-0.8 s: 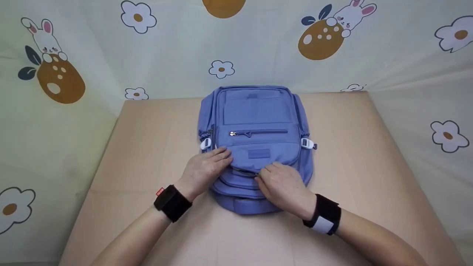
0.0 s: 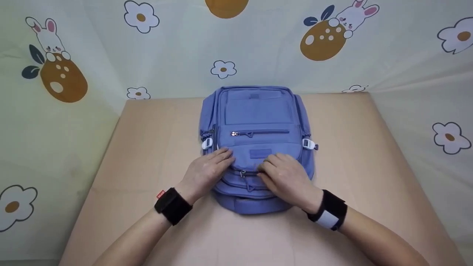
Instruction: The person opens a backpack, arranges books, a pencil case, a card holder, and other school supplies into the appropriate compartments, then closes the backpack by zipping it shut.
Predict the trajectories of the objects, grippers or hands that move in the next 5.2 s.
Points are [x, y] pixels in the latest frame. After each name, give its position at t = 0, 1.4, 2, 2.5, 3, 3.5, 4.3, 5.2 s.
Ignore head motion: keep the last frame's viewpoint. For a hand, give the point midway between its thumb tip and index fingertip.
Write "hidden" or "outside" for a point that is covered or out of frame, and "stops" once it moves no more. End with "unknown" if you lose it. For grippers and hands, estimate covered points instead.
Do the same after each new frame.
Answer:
left hand: [228, 164] [238, 175] [219, 168] [217, 165] [218, 165] [212, 156] [212, 152] [211, 137]
right hand: [255, 174] [258, 172] [258, 172] [254, 172] [236, 171] [236, 170] [227, 164] [226, 166]

